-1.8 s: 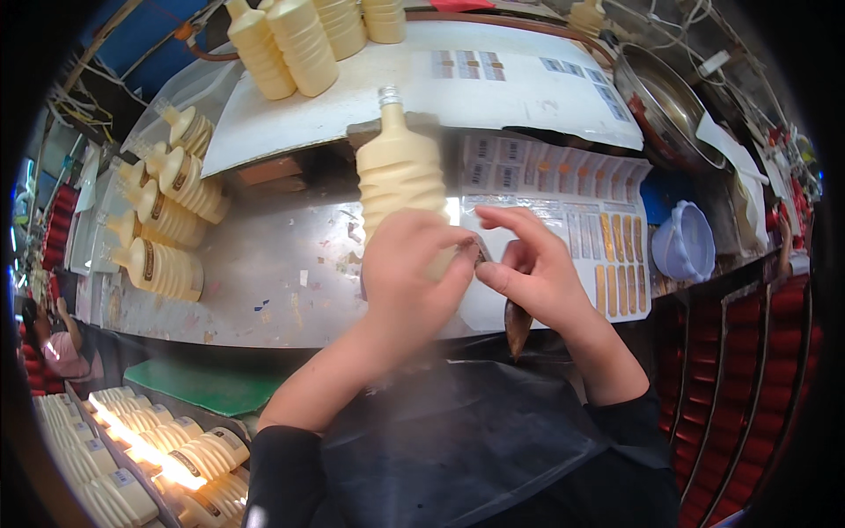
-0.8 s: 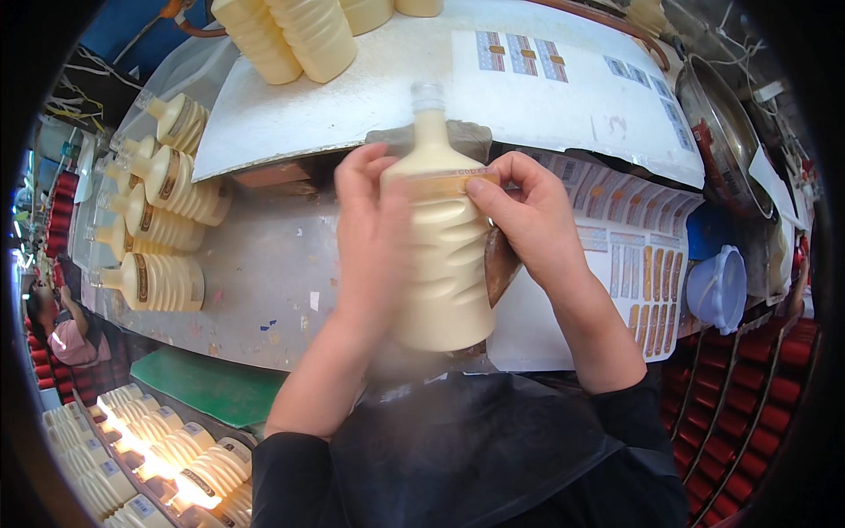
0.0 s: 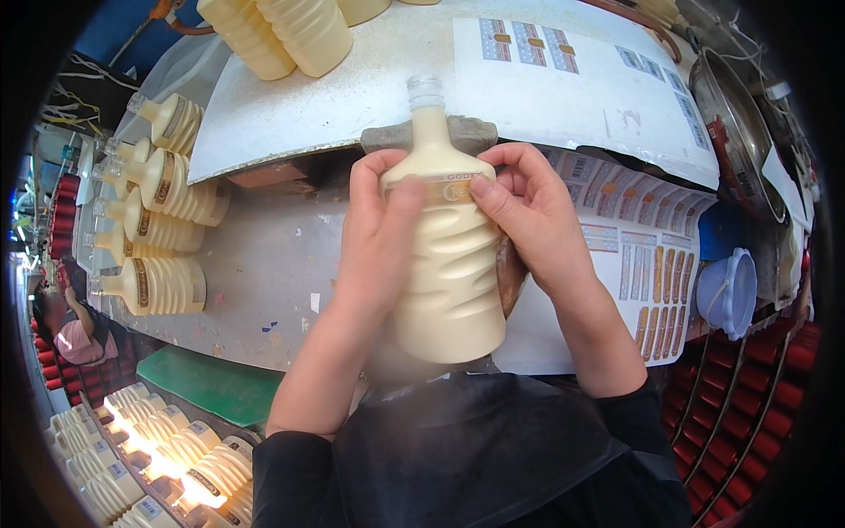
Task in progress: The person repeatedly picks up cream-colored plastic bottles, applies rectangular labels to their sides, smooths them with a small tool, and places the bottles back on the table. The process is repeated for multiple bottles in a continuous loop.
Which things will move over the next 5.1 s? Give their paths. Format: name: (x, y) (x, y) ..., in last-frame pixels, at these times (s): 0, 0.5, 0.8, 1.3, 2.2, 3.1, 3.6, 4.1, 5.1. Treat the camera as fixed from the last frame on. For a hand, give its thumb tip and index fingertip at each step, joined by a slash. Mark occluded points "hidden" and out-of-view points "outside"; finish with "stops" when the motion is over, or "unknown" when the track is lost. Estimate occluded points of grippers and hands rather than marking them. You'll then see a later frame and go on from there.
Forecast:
cream ribbed bottle: (444, 242) (448, 241) (451, 243) (449, 243) (435, 245) (420, 250) (411, 230) (413, 256) (440, 244)
flat brown scraper: (510, 273) (512, 267) (516, 264) (532, 197) (511, 258) (446, 215) (394, 230) (471, 131) (514, 148)
left hand: (411, 174)/(404, 159) (413, 176)/(402, 159) (413, 177)/(402, 158) (416, 177)/(403, 159) (403, 173)/(411, 162) (360, 161)/(429, 153) (351, 162)/(430, 151) (352, 159)/(435, 153) (388, 171)/(419, 166)
right hand: (470, 182)/(478, 168) (487, 166)/(477, 159) (489, 165)/(480, 163) (532, 148)/(516, 141) (473, 173)/(465, 162) (484, 242)/(462, 220) (428, 285)/(395, 255) (466, 125)/(480, 78) (517, 145)/(532, 114)

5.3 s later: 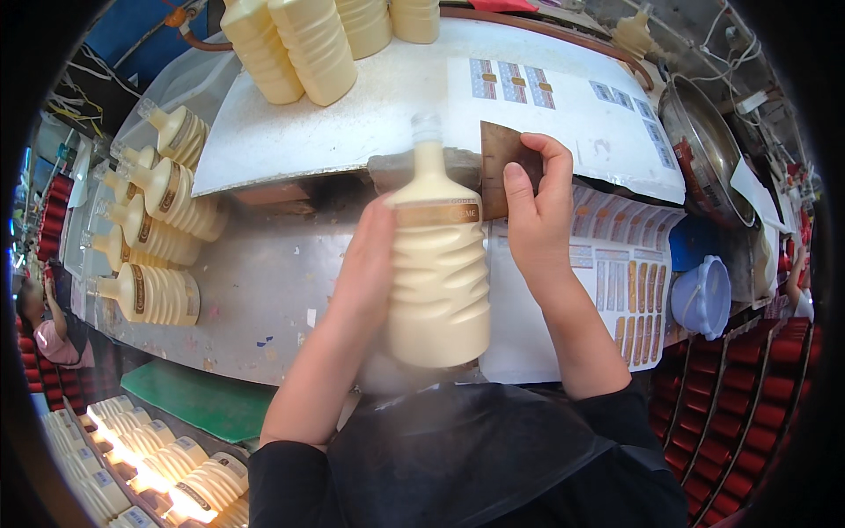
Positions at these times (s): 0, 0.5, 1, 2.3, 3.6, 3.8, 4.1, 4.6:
long gold label: (436, 213) (439, 212) (443, 211) (428, 215) (438, 197) stops
flat brown scraper: (507, 169) (408, 145) (499, 167) (539, 162) (514, 374) (515, 365) (524, 369) (506, 375)
patterned label with gold emblem: (541, 87) (541, 87) (541, 87) (540, 86) (444, 341) (448, 330) stops
left hand: (386, 204)/(408, 195) (464, 264)/(411, 201) (446, 263)/(392, 200) (444, 294)/(374, 221) (427, 346)/(382, 268) (419, 316)/(391, 265) (406, 321)/(389, 268) (424, 320)/(393, 267)
right hand: (508, 171)/(519, 142) (426, 171)/(421, 133) (501, 166)/(511, 137) (550, 112)/(540, 112) (507, 343)/(476, 341) (508, 335)/(482, 330) (500, 312)/(495, 285) (469, 321)/(469, 292)

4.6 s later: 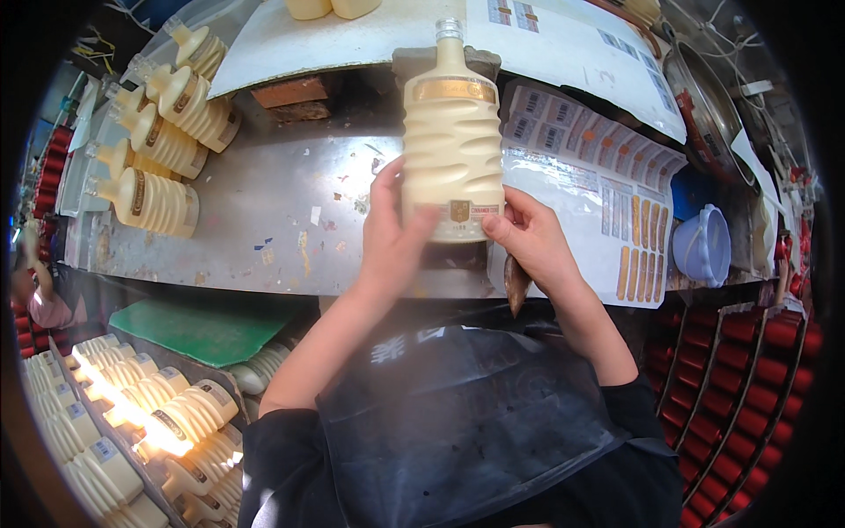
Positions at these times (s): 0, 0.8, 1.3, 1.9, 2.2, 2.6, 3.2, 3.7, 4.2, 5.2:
flat brown scraper: (516, 281) (509, 281) (512, 276) (522, 272) (532, 277) (525, 285) (508, 281) (512, 278) (487, 192) (512, 200)
patterned label with gold emblem: (458, 213) (458, 213) (460, 211) (481, 210) (465, 209) (438, 206) (456, 210) stops
left hand: (436, 206)/(406, 161) (436, 207)/(405, 161) (436, 206)/(406, 161) (462, 238)/(417, 176) (449, 238)/(407, 179) (441, 234)/(399, 177) (432, 205)/(401, 175) (432, 204)/(404, 176) (422, 203)/(405, 176) (429, 201)/(396, 171)
right hand: (480, 216)/(479, 196) (484, 210)/(478, 193) (499, 199)/(480, 189) (516, 192)/(489, 187) (518, 200)/(495, 186) (514, 214)/(493, 181) (481, 206)/(477, 185) (498, 202)/(485, 187) (498, 220)/(491, 201) (516, 198)/(530, 168)

